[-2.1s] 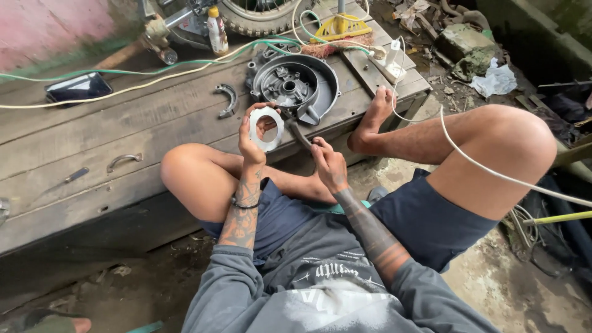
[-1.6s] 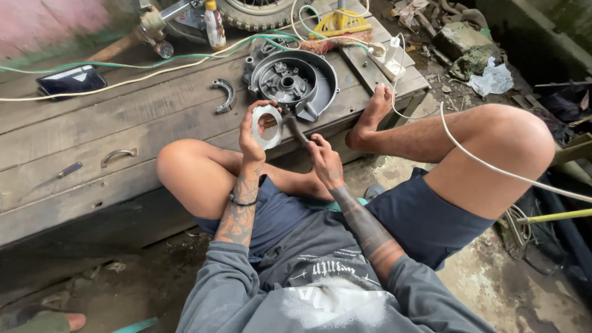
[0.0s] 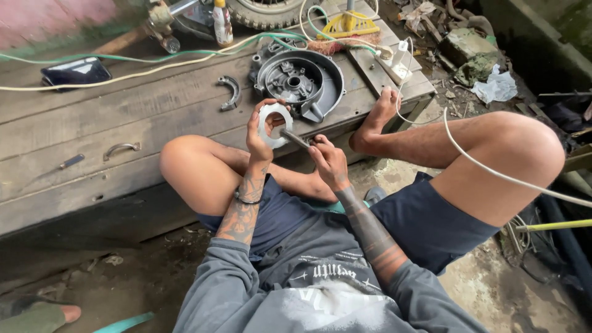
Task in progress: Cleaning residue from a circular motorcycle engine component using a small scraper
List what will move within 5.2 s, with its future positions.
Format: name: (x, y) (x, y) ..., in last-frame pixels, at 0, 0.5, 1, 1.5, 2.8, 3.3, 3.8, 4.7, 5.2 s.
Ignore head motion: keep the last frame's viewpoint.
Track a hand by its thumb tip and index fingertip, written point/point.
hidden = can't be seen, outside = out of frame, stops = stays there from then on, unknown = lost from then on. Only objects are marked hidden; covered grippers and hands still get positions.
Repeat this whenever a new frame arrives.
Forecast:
dark wire brush scraper: (298, 141) (303, 141) (305, 135) (301, 137) (304, 138) (307, 133) (304, 135) (302, 136) (294, 145)

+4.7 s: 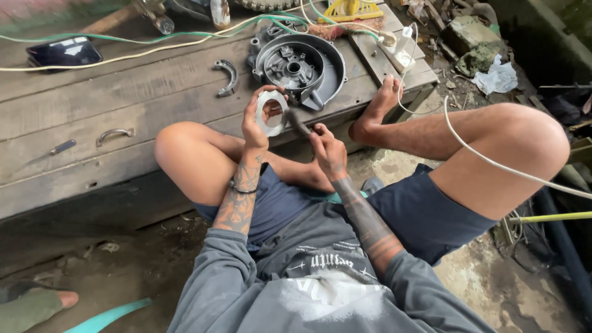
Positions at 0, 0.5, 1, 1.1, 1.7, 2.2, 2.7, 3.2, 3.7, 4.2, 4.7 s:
dark wire brush scraper: (301, 127) (293, 136) (298, 134) (299, 129) (303, 127) (292, 136) (302, 131) (308, 125) (301, 127) (292, 135) (304, 124)

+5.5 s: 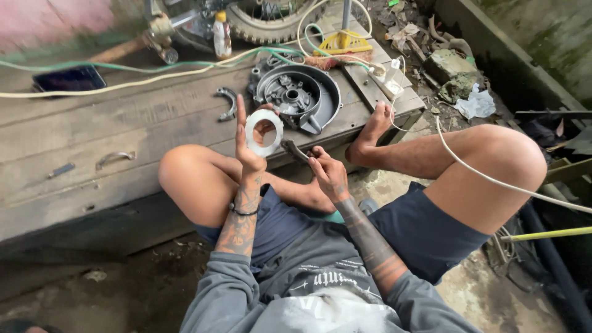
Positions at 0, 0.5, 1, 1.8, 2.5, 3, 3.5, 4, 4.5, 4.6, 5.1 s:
dark wire brush scraper: (298, 153) (306, 147) (292, 155) (299, 152) (295, 158) (304, 143) (291, 156) (309, 145) (293, 155) (304, 144) (294, 155)
left hand: (239, 126)/(239, 95) (246, 127)/(242, 96) (245, 129)/(265, 107) (246, 125)/(265, 109) (247, 125)/(268, 110) stops

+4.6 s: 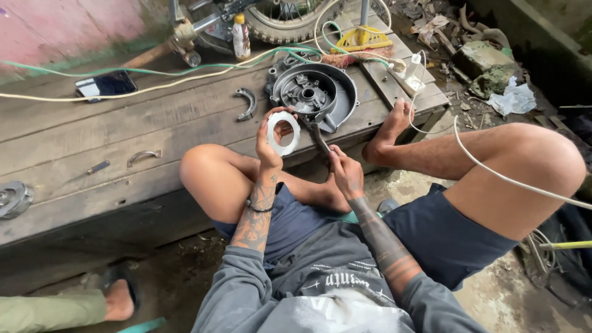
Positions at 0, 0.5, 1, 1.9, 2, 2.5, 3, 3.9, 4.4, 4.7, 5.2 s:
dark wire brush scraper: (319, 142) (309, 153) (325, 142) (319, 141) (320, 143) (315, 147) (318, 147) (320, 148) (316, 149) (318, 148) (309, 156)
right hand: (332, 155)/(333, 174) (321, 161)/(325, 176) (334, 152)/(330, 172) (330, 157)/(330, 174) (332, 155)/(330, 172) (326, 157)/(328, 174) (328, 157)/(327, 173) (330, 157)/(330, 172) (328, 161)/(329, 175) (330, 160)/(330, 174) (320, 163)/(324, 176)

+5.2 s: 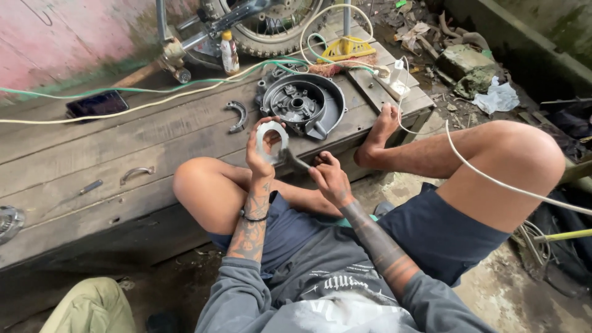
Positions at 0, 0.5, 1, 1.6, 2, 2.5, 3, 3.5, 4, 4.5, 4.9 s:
dark wire brush scraper: (298, 162) (303, 151) (300, 147) (298, 156) (304, 149) (299, 156) (300, 154) (302, 151) (297, 155) (300, 153) (293, 160)

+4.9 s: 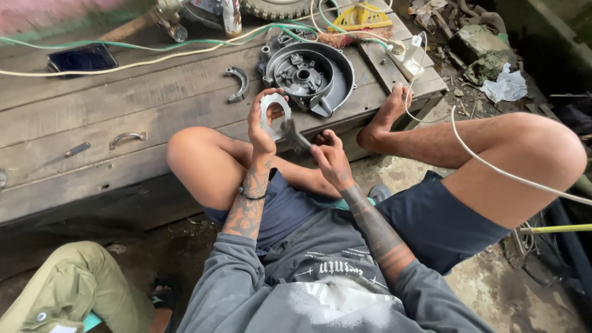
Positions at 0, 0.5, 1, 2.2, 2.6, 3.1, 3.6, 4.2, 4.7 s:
dark wire brush scraper: (300, 139) (313, 130) (313, 128) (301, 143) (300, 140) (305, 139) (308, 132) (308, 130) (302, 141)
right hand: (312, 147)/(314, 162) (325, 141)/(324, 158) (327, 141)/(327, 157) (309, 147)/(318, 161) (312, 150)/(318, 161) (317, 149)/(323, 163) (321, 144)/(326, 162) (321, 144)/(324, 162) (315, 148)/(319, 164)

